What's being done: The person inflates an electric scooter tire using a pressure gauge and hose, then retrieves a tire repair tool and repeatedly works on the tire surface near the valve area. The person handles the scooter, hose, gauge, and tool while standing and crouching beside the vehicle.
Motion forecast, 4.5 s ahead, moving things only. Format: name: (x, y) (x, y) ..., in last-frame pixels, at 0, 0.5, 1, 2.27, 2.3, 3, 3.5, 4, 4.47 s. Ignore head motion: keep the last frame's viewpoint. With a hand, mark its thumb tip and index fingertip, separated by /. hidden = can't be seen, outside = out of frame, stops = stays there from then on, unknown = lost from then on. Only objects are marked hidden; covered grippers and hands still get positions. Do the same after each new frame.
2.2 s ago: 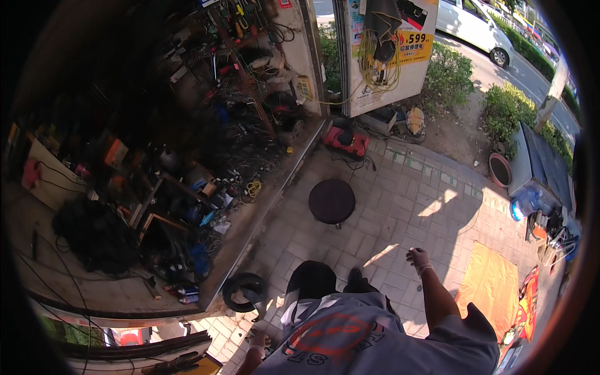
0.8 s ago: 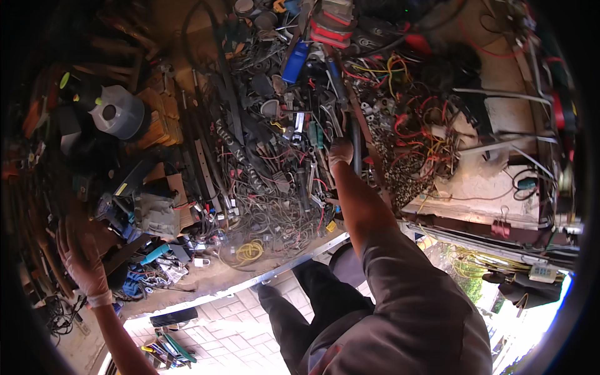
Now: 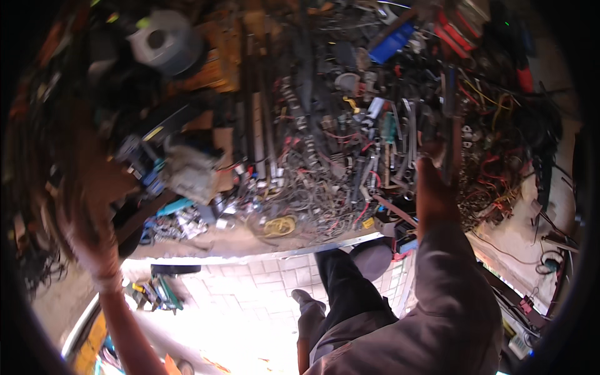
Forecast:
orange-handled needle-nose pliers: (427, 136) (336, 226) (223, 372) (146, 297) (147, 295) (147, 282) (151, 314) (177, 311) (179, 310)
left hand: (99, 206)/(77, 182) (264, 340)/(237, 324) outside/(222, 364) (184, 344)/(183, 341) stops
right hand: (430, 130)/(432, 139) (331, 227)/(336, 222) outside/(231, 374) (147, 300)/(150, 297) (148, 298)/(151, 295) (146, 283)/(149, 280) (153, 319)/(156, 318) (174, 309)/(177, 311) (175, 306)/(177, 308)

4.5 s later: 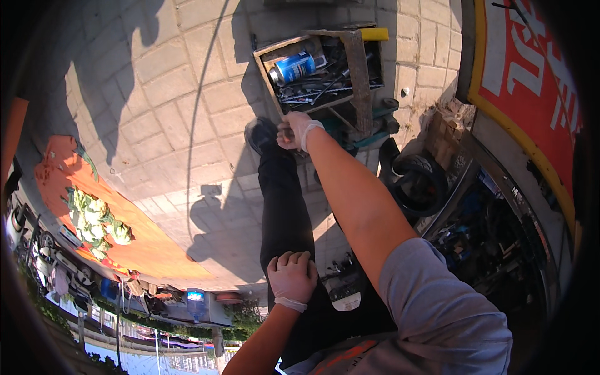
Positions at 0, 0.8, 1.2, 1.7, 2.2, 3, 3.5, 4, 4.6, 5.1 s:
orange-handled needle-nose pliers: (284, 134) (345, 251) (300, 354) hidden hidden hidden hidden hidden hidden hidden
left hand: (310, 263)/(307, 255) (297, 257)/(286, 239) (209, 361)/(222, 329) unknown
right hand: (285, 118)/(282, 126) (348, 265)/(354, 260) (317, 374)/(325, 342) unknown

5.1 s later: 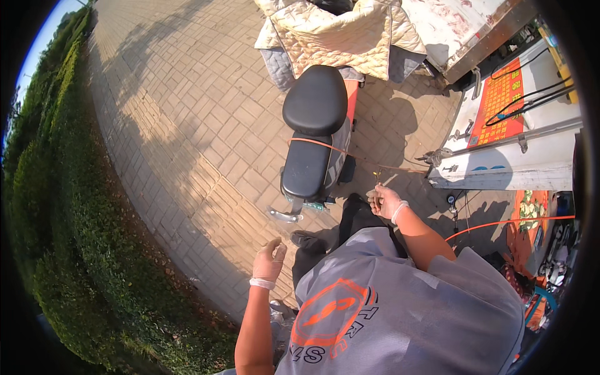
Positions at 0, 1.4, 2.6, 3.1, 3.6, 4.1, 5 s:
orange-handled needle-nose pliers: (379, 188) (317, 206) (337, 226) (349, 225) (351, 214) stops
bent brass tire valve stem: (378, 174) (322, 200) (343, 217) (348, 216) (346, 205) (341, 208) (341, 208)
printed scooter mud flap: hidden hidden hidden (293, 200) (293, 200) (291, 211) (308, 185)
left hand: (285, 249)/(280, 242) (266, 221)/(256, 214) (276, 222)/(268, 217) (244, 203)/(248, 212) (286, 198)/(286, 211) (281, 210)/(283, 209) (271, 183)/(268, 174)
right hand: (375, 186)/(372, 196) (305, 206)/(296, 206) (326, 225)/(317, 228) (345, 232)/(343, 232) (348, 216)/(353, 216) (319, 213)/(316, 217) (351, 203)/(356, 202)

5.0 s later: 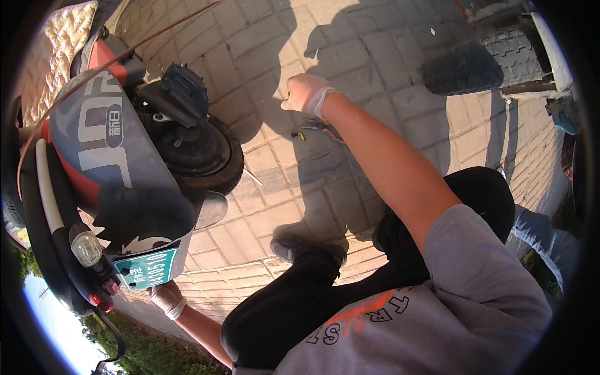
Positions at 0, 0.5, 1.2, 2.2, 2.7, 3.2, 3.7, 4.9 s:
orange-handled needle-nose pliers: (324, 128) (327, 124) (246, 163) (245, 168) (245, 166) (246, 167) (252, 163) (248, 160)
left hand: (150, 269)/(144, 258) (255, 195)/(239, 192) (231, 173)/(219, 173) (333, 311)/(320, 271) (324, 314)/(315, 276) (322, 315)/(315, 275) unknown
right hand: (279, 112)/(289, 97) (335, 137)/(339, 125) (255, 175)/(248, 163) (251, 178)/(257, 172) (254, 179)/(260, 170) (253, 177)/(258, 172) (254, 172)/(261, 171) (255, 172)/(260, 170)

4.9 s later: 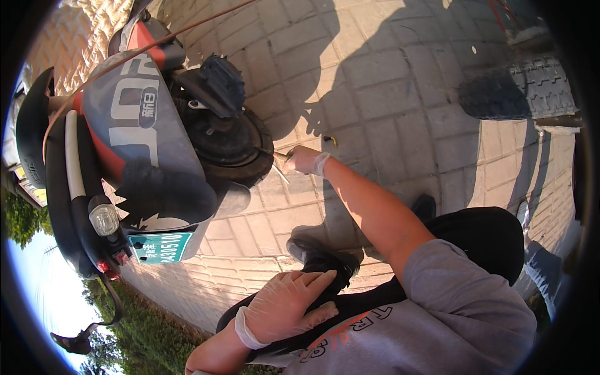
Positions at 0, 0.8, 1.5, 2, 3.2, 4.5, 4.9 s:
orange-handled needle-nose pliers: (279, 156) (279, 156) (279, 156) (279, 157) (280, 165) (295, 150) (281, 157)
right hand: (285, 169)/(290, 167) (282, 171)/(288, 167) (283, 171)/(289, 167) (283, 171)/(288, 167) (275, 175)/(277, 164) (297, 160)/(309, 155) (286, 165)/(295, 160)

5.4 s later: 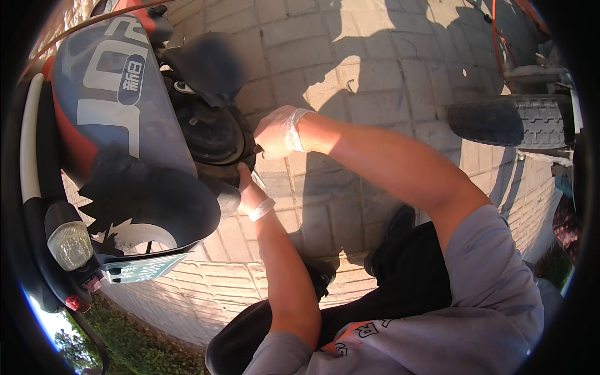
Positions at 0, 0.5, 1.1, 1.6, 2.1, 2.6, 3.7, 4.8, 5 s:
orange-handled needle-nose pliers: (258, 150) (264, 169) (255, 180) (285, 169) (274, 151) (256, 164) (255, 162) (257, 142) (270, 138)
left hand: (241, 161)/(224, 163) (238, 165)/(225, 165) (238, 168)/(241, 173) (234, 167)/(219, 166) (232, 164)/(216, 165) (232, 163)/(213, 162) (234, 164)/(216, 162) stops
right hand: (269, 153)/(277, 146) (269, 180)/(268, 174) (254, 190)/(258, 186) (280, 181)/(281, 172) (290, 160)/(296, 157) (268, 185)/(263, 170) (258, 174)/(268, 181) (274, 139)/(281, 132) (290, 138)/(293, 135)

